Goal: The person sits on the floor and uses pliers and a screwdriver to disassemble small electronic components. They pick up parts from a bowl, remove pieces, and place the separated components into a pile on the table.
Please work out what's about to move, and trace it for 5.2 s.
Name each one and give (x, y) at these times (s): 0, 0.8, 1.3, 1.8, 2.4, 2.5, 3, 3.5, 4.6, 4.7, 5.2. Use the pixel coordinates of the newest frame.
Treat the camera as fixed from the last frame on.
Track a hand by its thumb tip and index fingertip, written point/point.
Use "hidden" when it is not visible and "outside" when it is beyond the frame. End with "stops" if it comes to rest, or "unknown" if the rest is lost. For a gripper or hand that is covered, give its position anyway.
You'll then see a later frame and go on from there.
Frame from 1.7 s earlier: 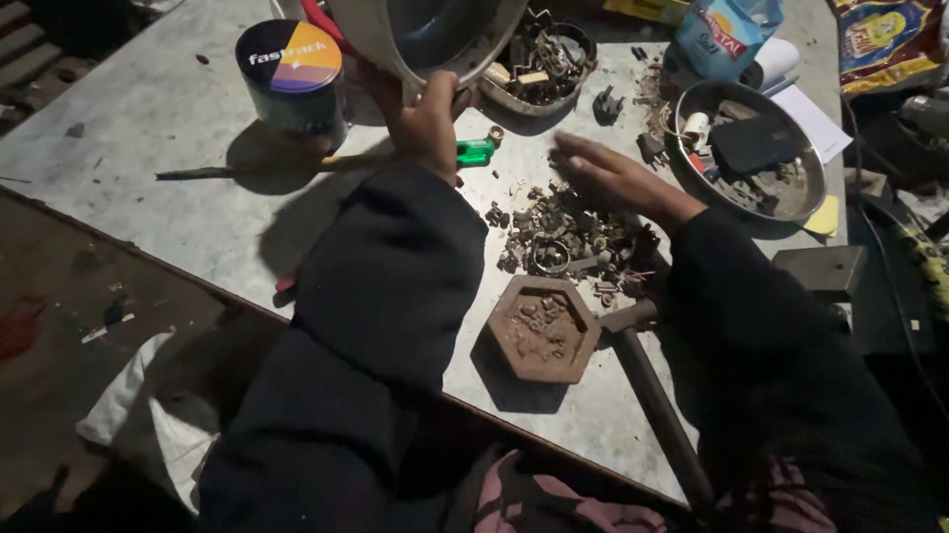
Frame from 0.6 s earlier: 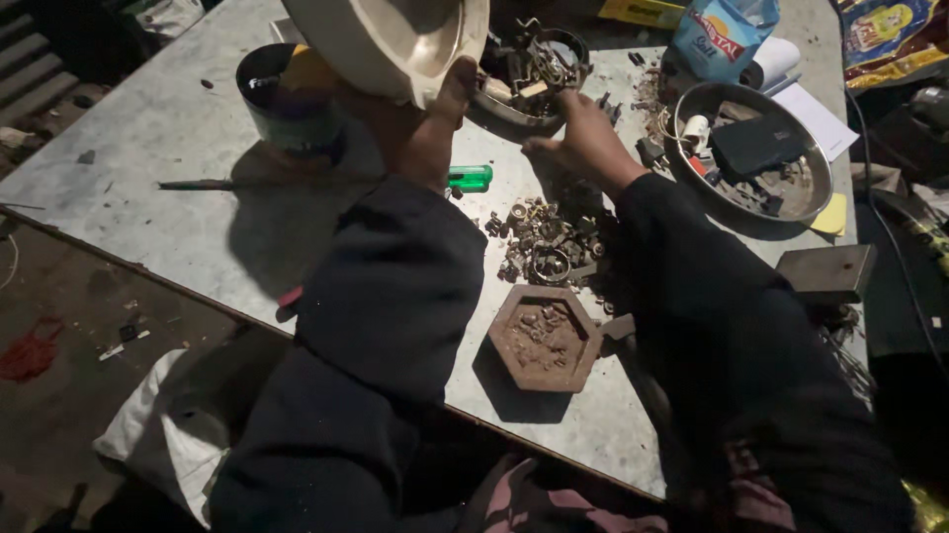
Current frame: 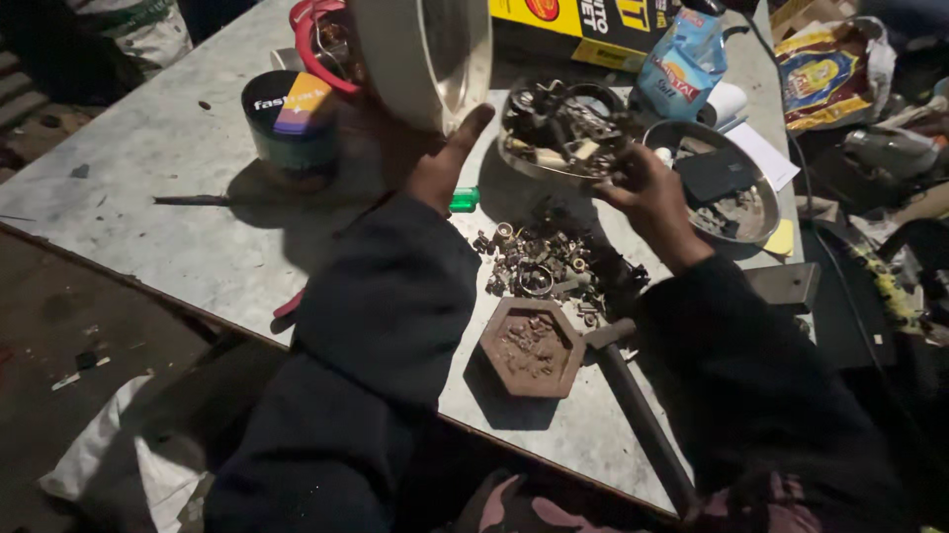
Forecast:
cream plastic bowl: (427, 56) (522, 139) (522, 145) (527, 159) (534, 148) (536, 148) (530, 137) (525, 134) (533, 96) (520, 88) (455, 65)
shallow metal tin: (566, 133) (608, 106) (589, 85) (590, 91) (618, 64) (620, 58) (624, 47) (622, 107) (703, 120) (660, 120) (567, 146)
tangle of wires and scrap parts: (564, 121) (599, 110) (561, 118) (518, 106) (531, 121) (535, 121) (523, 110) (517, 108) (525, 83) (511, 71) (442, 50)
left hand: (477, 109)/(450, 137) (525, 148)/(521, 156) (531, 146)/(508, 168) (527, 143)/(510, 165) (517, 145)/(493, 165) (516, 145)/(489, 166) (498, 130)/(521, 152) (494, 134)/(511, 152) (461, 109)/(506, 123) (448, 99)/(494, 112) (396, 87)/(426, 90)
right hand: (595, 187)/(614, 168) (636, 173)/(647, 138) (616, 152)/(624, 139) (624, 158)/(609, 130) (677, 95)/(688, 51) (681, 90)/(688, 41) (656, 107)/(673, 94) (626, 95)/(626, 83) (704, 160)/(705, 162) (669, 151)/(664, 160) (592, 174)/(589, 180)

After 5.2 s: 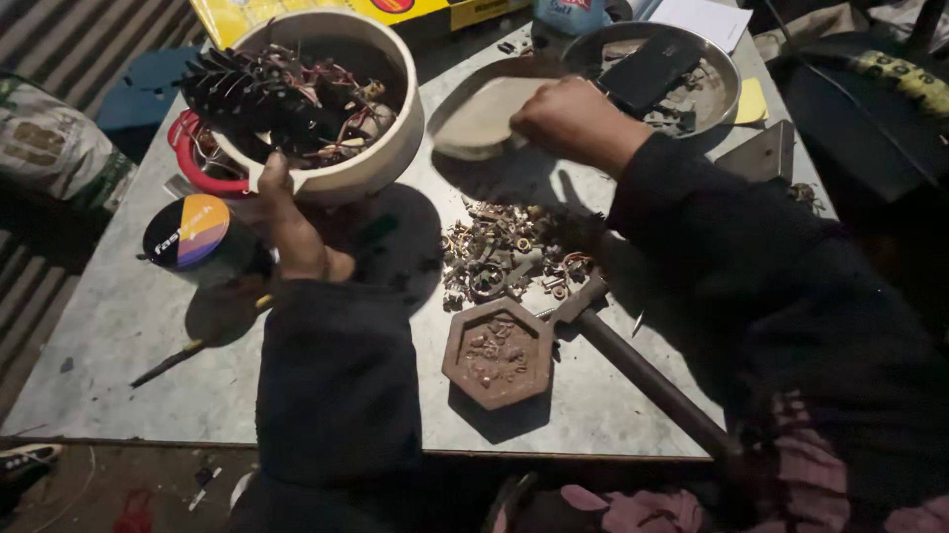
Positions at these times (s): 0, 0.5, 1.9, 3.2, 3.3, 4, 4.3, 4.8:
cream plastic bowl: (317, 107) (323, 106) (351, 114) (354, 115) (355, 113) (417, 104) (432, 133) (447, 151)
shallow metal tin: (492, 110) (523, 133) stops
tangle of wires and scrap parts: (289, 104) (295, 103) (329, 111) (332, 110) (332, 111) (415, 91) hidden hidden
hexagonal metal block: (498, 352) (498, 352) (498, 352) (498, 352) (498, 352) (498, 352) (498, 352) (523, 357)
hammer: (635, 366) (635, 366) (635, 366) (635, 366) (635, 366) (635, 366) (635, 366) (645, 347)
left hand: (268, 160)/(310, 140) (274, 162)/(323, 140) (304, 160)/(347, 142) (312, 162)/(352, 146) (313, 160)/(352, 142) (344, 75)/(340, 79) (376, 110)/(370, 120) (568, 396)/(489, 289)
right hand: (522, 129)/(522, 136) (520, 137)/(514, 106) (503, 135)/(484, 77) (548, 84)/(541, 62) (520, 118)/(512, 103) (547, 91)/(539, 76) (567, 195)/(562, 175) (644, 349)/(605, 289)

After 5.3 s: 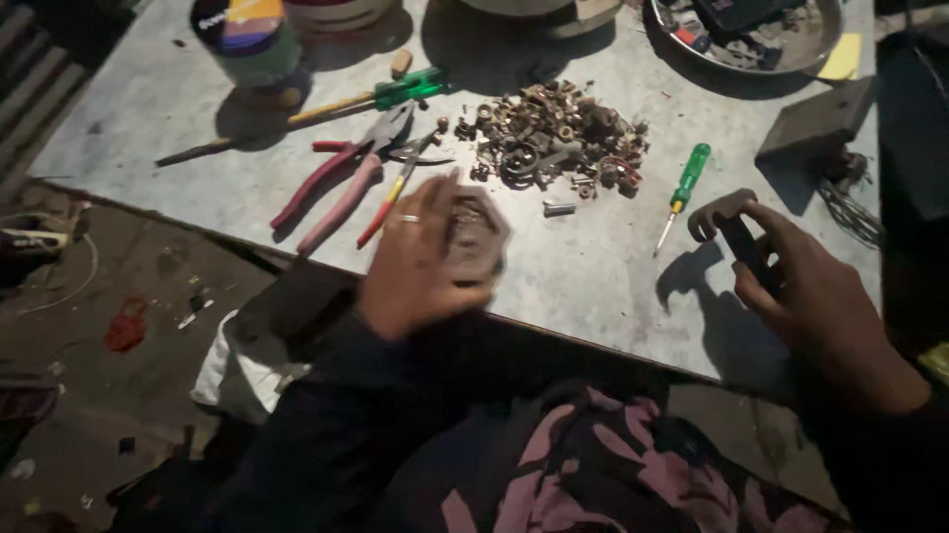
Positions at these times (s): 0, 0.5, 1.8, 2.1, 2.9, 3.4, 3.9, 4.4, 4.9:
hexagonal metal block: (463, 237) (386, 185) (371, 187) stops
hammer: (753, 255) (743, 230) (445, 195) (220, 130) (205, 184) stops
small green screwdriver: (685, 187) (685, 187) (685, 187) (685, 187) (564, 252) (256, 110) (212, 125) stops
left hand: (492, 284)/(450, 168) (411, 228)/(393, 144) (485, 189)/(486, 189) (237, 168)/(220, 114) (509, 297)/(520, 218) (233, 121)/(232, 75) (441, 175)/(442, 163) (595, 226)/(588, 215) (473, 93)/(469, 73)
right hand: (734, 275)/(747, 201) (730, 254)/(720, 213) (646, 300)/(624, 259) (683, 257)/(651, 224) (599, 256)/(604, 228) (608, 222)/(599, 193) (612, 268)/(602, 237) (606, 236)/(609, 212) (751, 147)/(767, 145)

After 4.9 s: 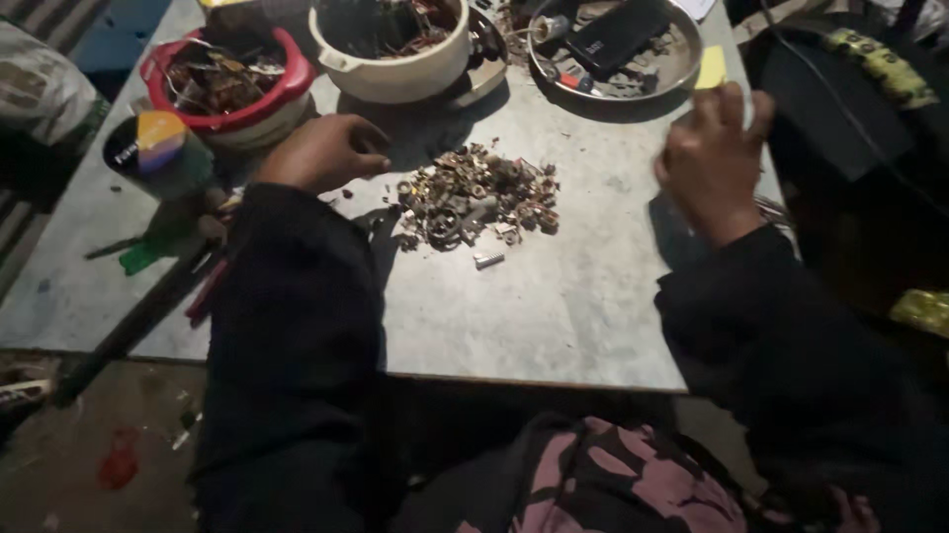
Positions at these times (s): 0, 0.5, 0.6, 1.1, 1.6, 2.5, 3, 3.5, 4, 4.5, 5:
small silver cylinder: (489, 261) (489, 261) (489, 261) (489, 261) (489, 261) (489, 261) (530, 246) (565, 254) hidden hidden hidden
left hand: (390, 165)/(385, 148) (418, 179)/(415, 150) (428, 179)/(427, 153) (492, 216)/(493, 186) (485, 225)/(482, 211) (424, 192)/(426, 178) (522, 247)/(524, 239) (546, 249)/(548, 247) (570, 230)/(577, 216) (593, 252)/(602, 235) (601, 261)/(609, 243)
right hand: (661, 155)/(674, 150) (651, 159)/(657, 158) (606, 169)/(608, 162) (512, 200)/(498, 215) (513, 217)/(492, 232) (553, 257)/(545, 245) (596, 262)/(577, 243) (586, 247)/(565, 249) (704, 142)/(704, 139) (707, 146)/(700, 148) (686, 165)/(688, 159)

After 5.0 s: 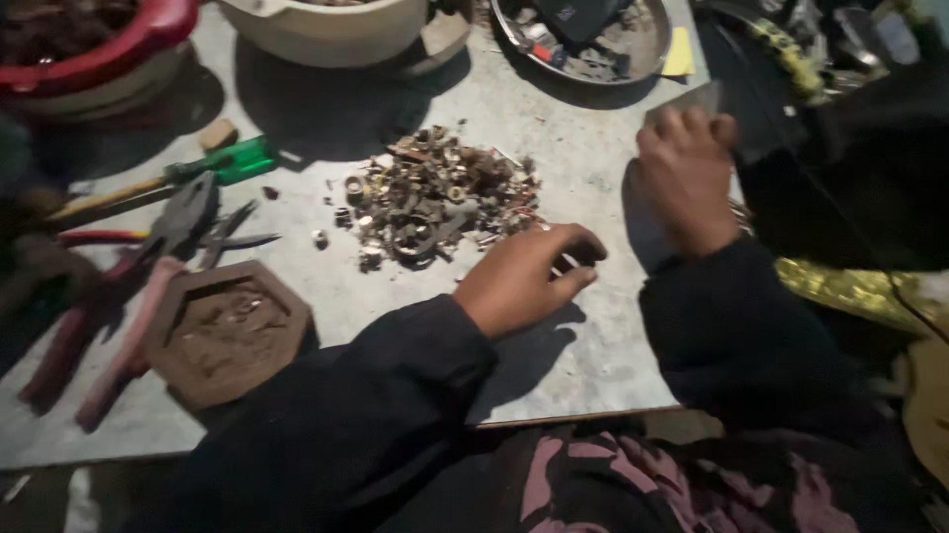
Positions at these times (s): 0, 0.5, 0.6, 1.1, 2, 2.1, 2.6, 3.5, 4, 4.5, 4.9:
red-rimmed bowl of scrap: (86, 47) (86, 47) (86, 47) (86, 47) (86, 47) (86, 47) outside (115, 64) stops
metal ring: (414, 237) (414, 237) (414, 237) (414, 237) (414, 237) (414, 237) (414, 237) (477, 242) (512, 244) (525, 282) (657, 140)
left hand: (592, 274)/(597, 253) (544, 231)/(563, 181) (502, 223)/(532, 185) (167, 44)/outside (9, 162)/outside outside (148, 91)/(114, 22) (377, 222)/(391, 197) (327, 212)/(339, 172) (314, 199)/(332, 167) (333, 204)/(331, 169)
right hand: (647, 157)/(650, 151) (572, 223)/(567, 200) (556, 243)/(550, 206) (529, 256)/(513, 229) (532, 256)/(519, 232) (530, 254)/(517, 232) (526, 250)/(514, 227) (467, 273)/(442, 251) (527, 234)/(506, 221) (563, 280)/(551, 267) (667, 164)/(656, 165)

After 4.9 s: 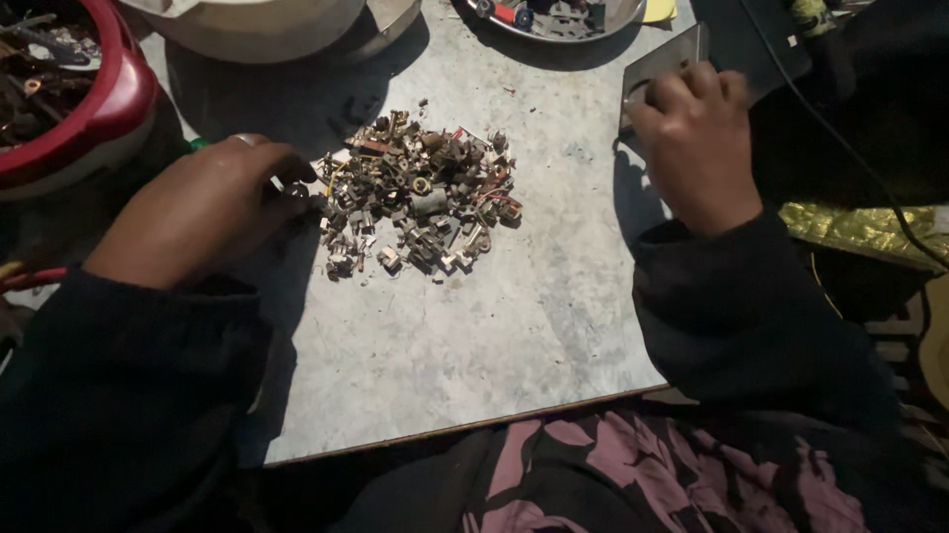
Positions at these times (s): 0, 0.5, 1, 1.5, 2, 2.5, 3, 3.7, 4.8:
metal ring: (639, 95) (611, 110) (625, 100) (436, 233) hidden hidden hidden hidden hidden
left hand: (297, 205)/(291, 166) (312, 209)/(293, 161) (322, 197)/(312, 149) (410, 260)/(425, 217) (126, 73)/(90, 47) (360, 231)/(401, 218) (389, 252)/(423, 219) (366, 230)/(369, 194) (439, 305)/(435, 272)
right hand: (654, 119)/(642, 121) (635, 115)/(633, 100) (653, 103)/(650, 77) (473, 223)/(453, 205) (492, 204)/(477, 181) (479, 271)/(466, 249) (452, 282)/(442, 241) (651, 106)/(647, 97) (470, 279)/(454, 274)

